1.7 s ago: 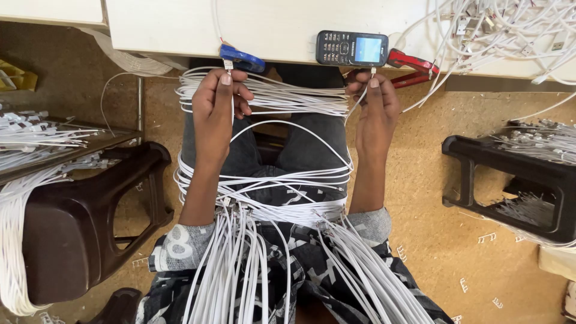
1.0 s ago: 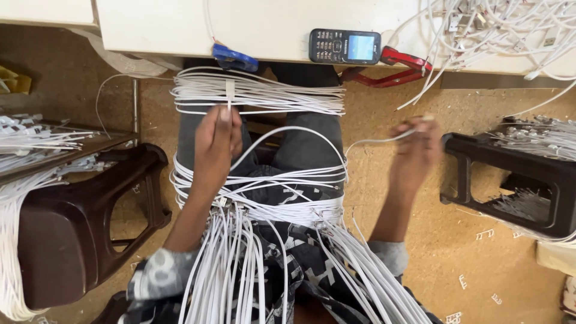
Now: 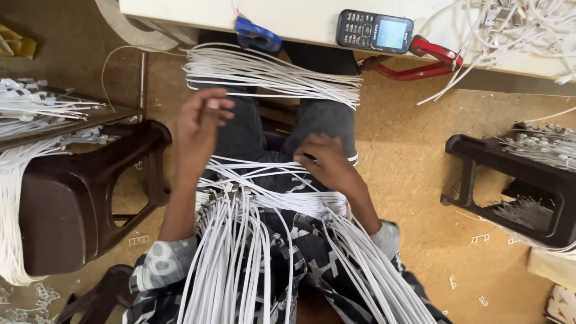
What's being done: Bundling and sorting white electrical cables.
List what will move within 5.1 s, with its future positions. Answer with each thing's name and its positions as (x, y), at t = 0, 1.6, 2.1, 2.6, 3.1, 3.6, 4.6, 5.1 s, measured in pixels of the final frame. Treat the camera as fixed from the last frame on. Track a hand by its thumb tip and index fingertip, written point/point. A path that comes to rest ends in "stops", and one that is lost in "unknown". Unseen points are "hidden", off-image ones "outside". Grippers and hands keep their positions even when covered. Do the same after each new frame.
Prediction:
white USB cable: hidden (275, 150) (269, 148) (267, 153) (282, 157) (280, 156) (281, 157) (288, 156)
left hand: (212, 98)/(220, 93) (58, 173)/(85, 126) outside outside (249, 56)/(269, 52) (255, 57)/(248, 52) (242, 45)/(259, 58) (243, 36)/(258, 50)
right hand: (298, 159)/(298, 155) (452, 121)/(438, 115) (483, 149)/(483, 148) (505, 167)/(503, 166) (424, 107)/(416, 101) (402, 104)/(391, 101) (380, 102)/(367, 102) (388, 87)/(372, 89)

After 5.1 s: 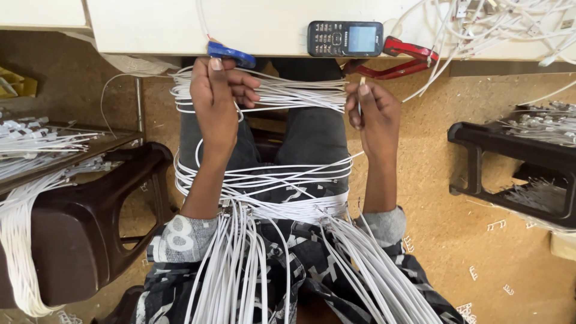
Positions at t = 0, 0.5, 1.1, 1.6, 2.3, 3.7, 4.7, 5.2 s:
left hand: (212, 59)/(230, 68) (214, 61)/(235, 72) (212, 62)/(235, 72) (213, 63)/(236, 73) (210, 62)/(233, 72) (214, 69)/(233, 76) stops
right hand: (365, 86)/(351, 89) (377, 67)/(356, 70) (370, 66)/(361, 68) (371, 65)/(362, 69) (368, 61)/(353, 65) (370, 72)/(358, 70) (368, 72)/(356, 76) (376, 112)/(366, 110)

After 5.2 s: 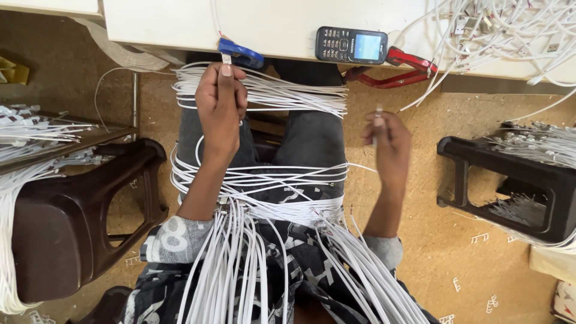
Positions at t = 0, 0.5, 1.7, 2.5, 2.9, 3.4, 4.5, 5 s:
white USB cable: (275, 167) (268, 126) hidden hidden hidden hidden hidden hidden
white USB cable: hidden hidden (274, 159) (247, 167) (247, 136) (296, 173) (313, 128) (319, 122)
left hand: (224, 67)/(240, 78) outside/(6, 128) (206, 148)/(224, 109) outside/(3, 154) outside (213, 71)/(220, 81) (224, 49)/(233, 63) (223, 49)/(233, 63)
right hand: (377, 120)/(368, 118) outside/(571, 161) (340, 160)/(338, 154) (421, 148)/(416, 148) (461, 183)/(458, 182) (430, 117)/(424, 113) (362, 100)/(357, 99) (375, 70)/(362, 71)

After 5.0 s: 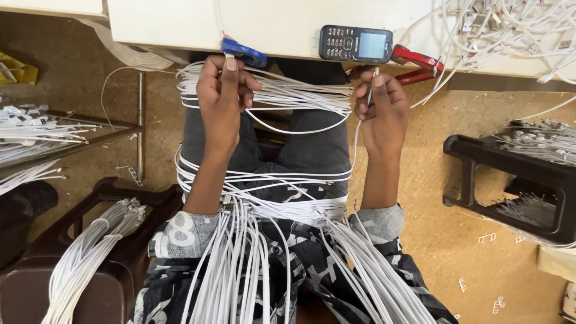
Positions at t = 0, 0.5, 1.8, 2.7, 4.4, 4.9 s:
white USB cable: (324, 130) (323, 129) (321, 131) (322, 131) (323, 127) (316, 113)
left hand: (229, 58)/(238, 72) (229, 59)/(242, 71) (228, 61)/(242, 72) (224, 61)/(247, 71) (223, 64)/(247, 73) (134, 100)/(164, 98)
right hand: (381, 78)/(368, 78) (375, 70)/(368, 75) (382, 76)/(366, 81) (386, 70)/(360, 72) (378, 80)/(363, 83) (568, 158)/(549, 158)

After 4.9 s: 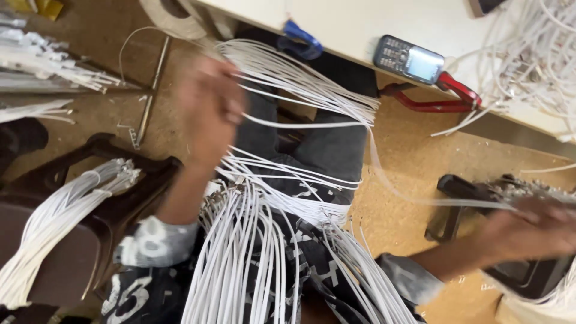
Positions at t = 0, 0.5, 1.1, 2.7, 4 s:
white USB cable: (356, 124) (303, 78) hidden hidden hidden
white USB cable: hidden hidden (283, 163) (280, 152) (322, 142)
right hand: outside/(560, 219) (512, 169)/(509, 170) (318, 170)/(317, 167) (509, 215)/(504, 215) (379, 136)/(369, 130)

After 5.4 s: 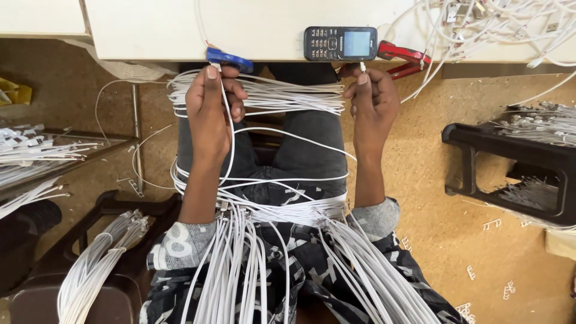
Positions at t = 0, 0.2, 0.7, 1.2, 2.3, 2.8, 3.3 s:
white USB cable: (292, 135) (292, 135) (288, 138) (288, 136) (289, 138) (342, 138) (264, 72)
left hand: (210, 69)/(233, 75) (210, 70)/(233, 76) (208, 70)/(234, 79) (205, 71)/(233, 79) (211, 74)/(229, 88) (232, 111)/(244, 123) (6, 149)/(4, 144)
right hand: (364, 73)/(358, 73) (365, 74)/(360, 74) (363, 69)/(357, 74) (359, 70)/(353, 72) (369, 97)/(364, 99) outside/(558, 148) (549, 117)/(555, 110)

